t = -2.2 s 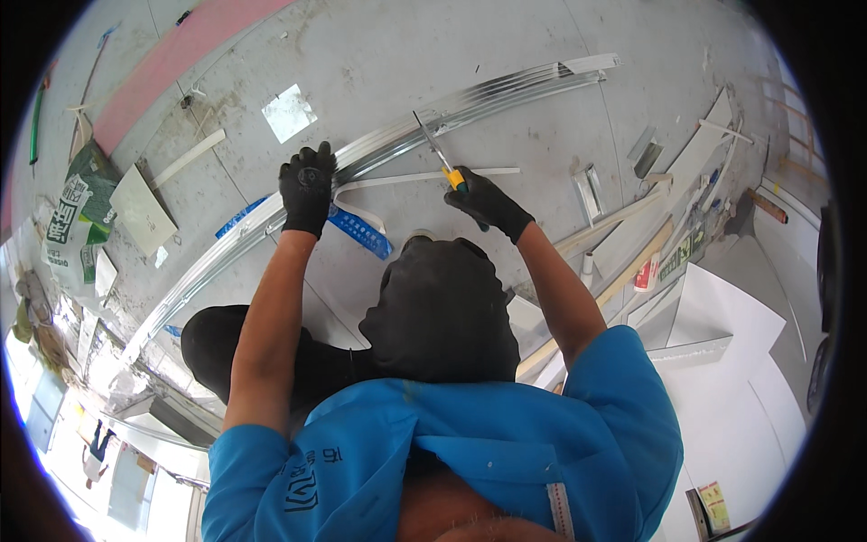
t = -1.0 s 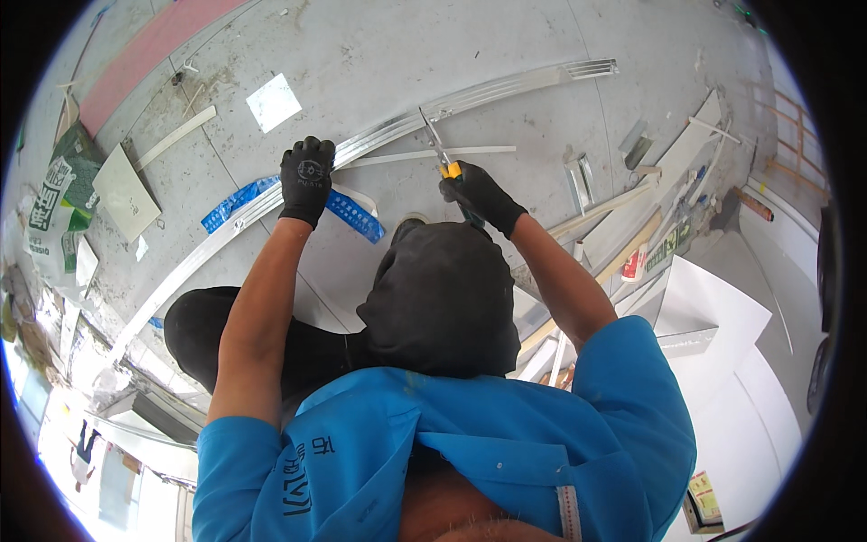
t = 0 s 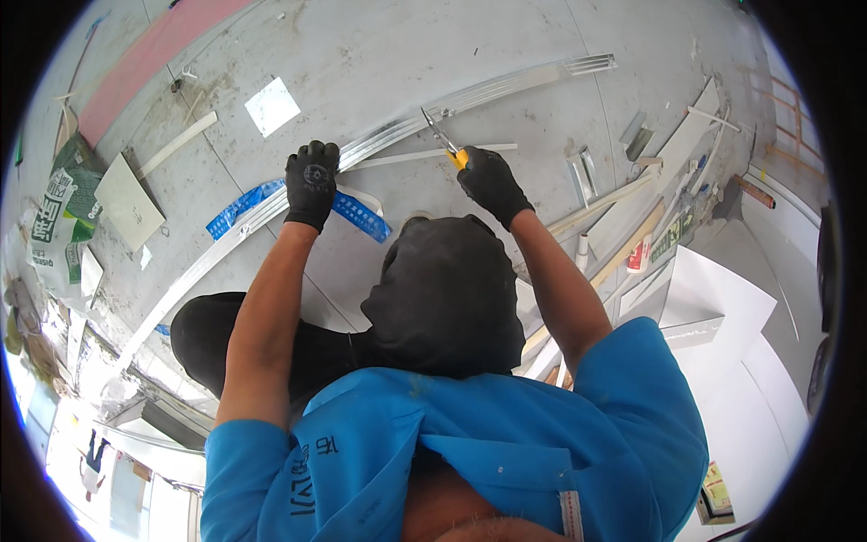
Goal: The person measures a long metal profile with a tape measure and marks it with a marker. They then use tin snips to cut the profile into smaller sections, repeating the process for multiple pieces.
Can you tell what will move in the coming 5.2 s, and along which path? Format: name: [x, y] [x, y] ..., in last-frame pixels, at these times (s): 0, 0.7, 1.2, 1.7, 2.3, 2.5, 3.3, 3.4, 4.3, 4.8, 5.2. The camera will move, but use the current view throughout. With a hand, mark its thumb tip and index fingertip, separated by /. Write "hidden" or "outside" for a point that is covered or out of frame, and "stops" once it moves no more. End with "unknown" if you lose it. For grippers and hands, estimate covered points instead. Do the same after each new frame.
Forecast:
long silver metal channel profile: [355, 153] [354, 151] [354, 151] [353, 150] [356, 153] [356, 164] [360, 165] [361, 160] [324, 133] [331, 129] [328, 143]
yellow and green tin snips: [455, 154] [441, 158] [444, 163] [451, 159] [453, 163] [457, 170] [454, 171] [452, 169] [438, 197] [464, 197] [422, 202]
left hand: [328, 163]/[329, 157] [328, 162]/[329, 156] [327, 161]/[329, 154] [328, 159]/[329, 152] [330, 163]/[333, 153] [336, 168]/[340, 149] [350, 173]/[349, 148] [348, 164]/[347, 148] [360, 147]/[357, 126] [347, 140]/[344, 136] [358, 154]/[353, 143]
right hand: [456, 171]/[458, 161] [444, 173]/[451, 154] [441, 190]/[446, 153] [445, 180]/[447, 166] [448, 178]/[454, 175] [451, 186]/[458, 183] [447, 182]/[459, 177] [446, 183]/[459, 178] [437, 213]/[432, 208] [456, 213]/[448, 211] [461, 230]/[452, 232]

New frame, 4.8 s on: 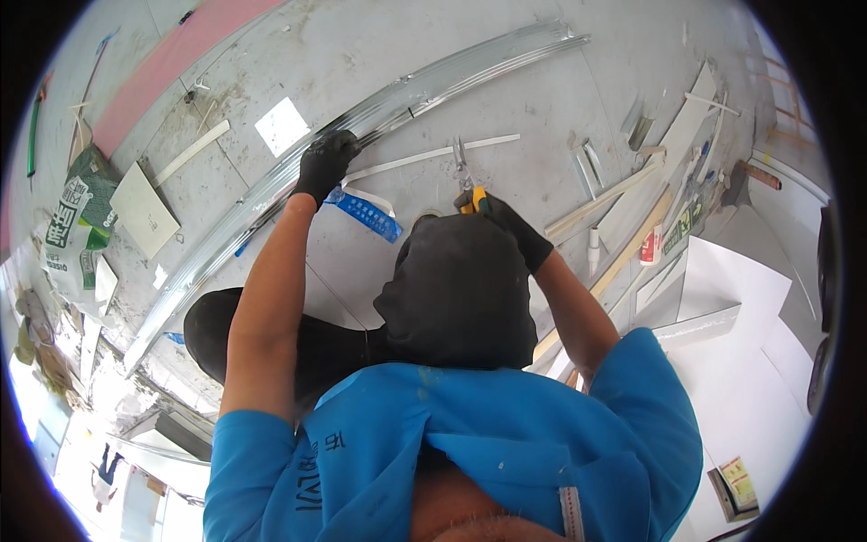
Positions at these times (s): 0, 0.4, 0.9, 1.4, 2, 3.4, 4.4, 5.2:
long silver metal channel profile: [339, 134] [337, 147] [336, 153] [348, 143] [346, 138] [346, 160] [351, 165] [352, 169]
yellow and green tin snips: [471, 194] [430, 200] [457, 178] [454, 179] [448, 166] [447, 172] [449, 180] [458, 180]
left hand: [356, 146]/[353, 142] [366, 159]/[361, 149] [469, 162]/[464, 172] [370, 135]/[395, 152] [364, 143]/[378, 139] [379, 154]/[384, 149] [383, 155]/[386, 148] [384, 160]/[388, 153]
right hand: [465, 210]/[457, 209] [470, 224]/[462, 228] [467, 225]/[461, 220] [453, 211]/[449, 215] [451, 189]/[445, 199] [450, 197]/[444, 200] [453, 204]/[460, 206] [463, 203]/[466, 208]

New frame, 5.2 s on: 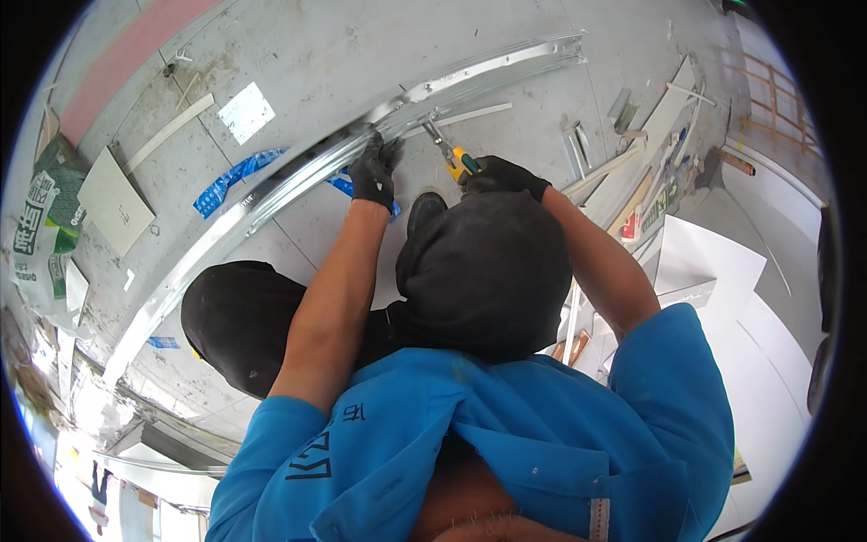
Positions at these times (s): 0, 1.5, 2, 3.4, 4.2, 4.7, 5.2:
long silver metal channel profile: [344, 146] [347, 148] [344, 149] [303, 106] [239, 70] outside outside
yellow and green tin snips: [455, 159] [438, 159] [435, 160] [502, 200] [502, 200] [502, 200] [468, 192]
left hand: [373, 138]/[376, 132] [372, 139]/[374, 130] [369, 142]/[371, 132] [311, 124]/[318, 116] [270, 74]/[235, 51] outside outside
right hand: [458, 182]/[459, 186] [430, 172]/[439, 160] [423, 171]/[434, 161] [466, 70]/[475, 36] outside [522, 18]/[559, 1] [450, 205]/[466, 171]

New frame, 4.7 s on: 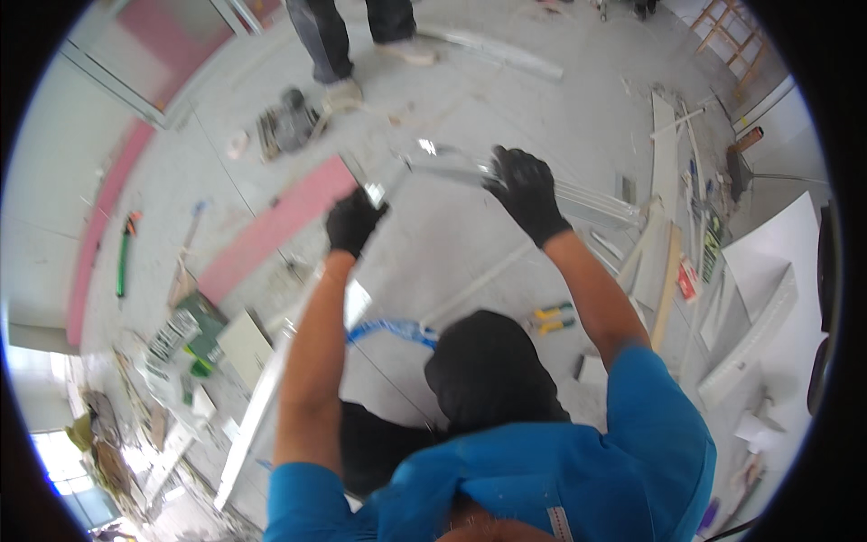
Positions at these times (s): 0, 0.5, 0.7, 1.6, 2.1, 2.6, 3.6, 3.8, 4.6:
long silver metal channel profile: [363, 210] [352, 203] [345, 208] [408, 253] [408, 253] [384, 280] [401, 279] stops
yellow and green tin snips: [546, 318] [535, 330] [537, 326] [494, 251] [487, 256] [509, 299] [503, 264] [501, 258] [510, 249]
left hand: [383, 207]/[358, 199] [375, 209]/[351, 204] [371, 215]/[346, 209] [456, 267]/[442, 252] [457, 275]/[452, 260] [392, 287]/[378, 264] [404, 271]/[397, 283] [409, 269]/[399, 282] [408, 278]/[396, 288]
right hand: [487, 184]/[498, 158] [529, 347]/[533, 315] [542, 342]/[547, 315] [483, 282]/[476, 278] [473, 285]/[462, 272] [501, 316]/[506, 288] [516, 289]/[517, 256] [513, 284]/[514, 249] [524, 269]/[518, 238]

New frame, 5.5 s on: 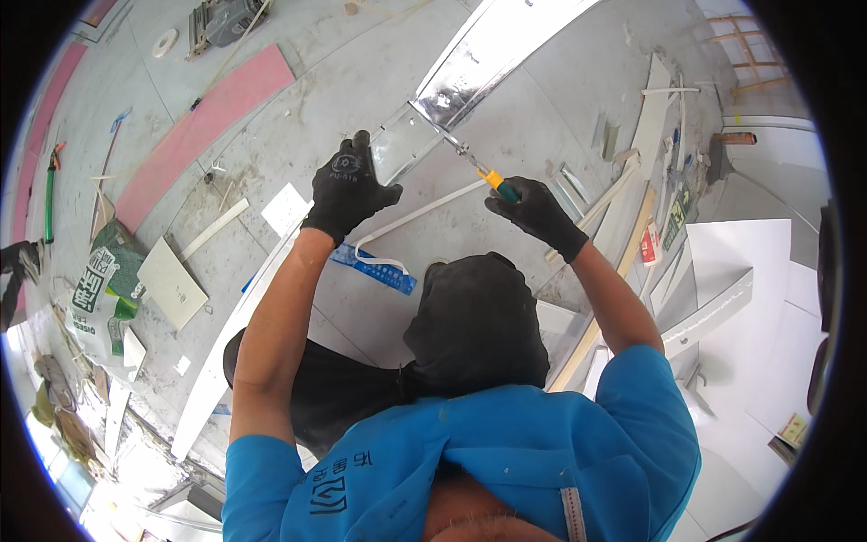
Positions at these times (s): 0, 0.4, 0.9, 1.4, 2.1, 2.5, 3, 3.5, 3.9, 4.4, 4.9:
long silver metal channel profile: [349, 183] [353, 194] [328, 214] [341, 210] [353, 199] [361, 203] [363, 208] [362, 207] stops
yellow and green tin snips: [489, 175] [479, 165] [449, 159] [442, 174] [460, 183] [471, 188] [483, 184] [481, 181] [462, 172] [452, 177] [452, 185]
left hand: [394, 191]/[360, 136] [405, 193]/[373, 143] [387, 183]/[363, 139] [381, 199]/[353, 158] [393, 198]/[371, 164] [401, 201]/[379, 165] [404, 200]/[382, 162] [404, 199]/[382, 161] [395, 192]/[375, 155] [393, 195]/[369, 156] [392, 199]/[367, 160]
right hand: [490, 204]/[503, 198] [498, 197]/[495, 178] [456, 179]/[457, 159] [458, 198]/[454, 169] [467, 206]/[465, 173] [475, 204]/[478, 180] [486, 197]/[491, 182] [490, 197]/[486, 183] [470, 196]/[464, 169] [453, 206]/[448, 162] [453, 211]/[447, 171]

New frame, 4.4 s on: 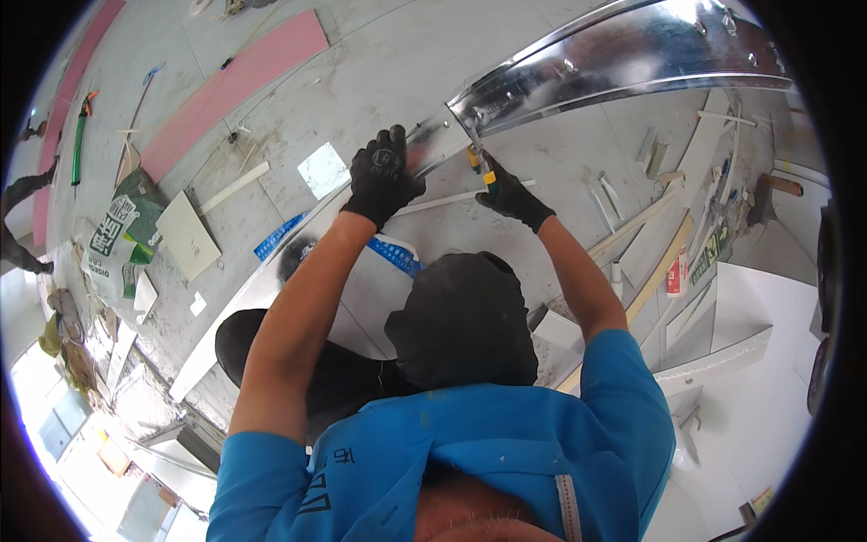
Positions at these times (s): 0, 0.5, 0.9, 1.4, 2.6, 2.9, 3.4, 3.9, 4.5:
yellow and green tin snips: [482, 167] [481, 175] [496, 174] [507, 176] [503, 156] [500, 160] [509, 167] stops
right hand: [478, 197]/[480, 151] [478, 203]/[478, 160] [505, 212]/[496, 184] [512, 212]/[505, 186] [509, 195]/[499, 175] [507, 197]/[499, 176] [503, 191]/[517, 181] [507, 195]/[525, 182] [510, 184]/[523, 178]

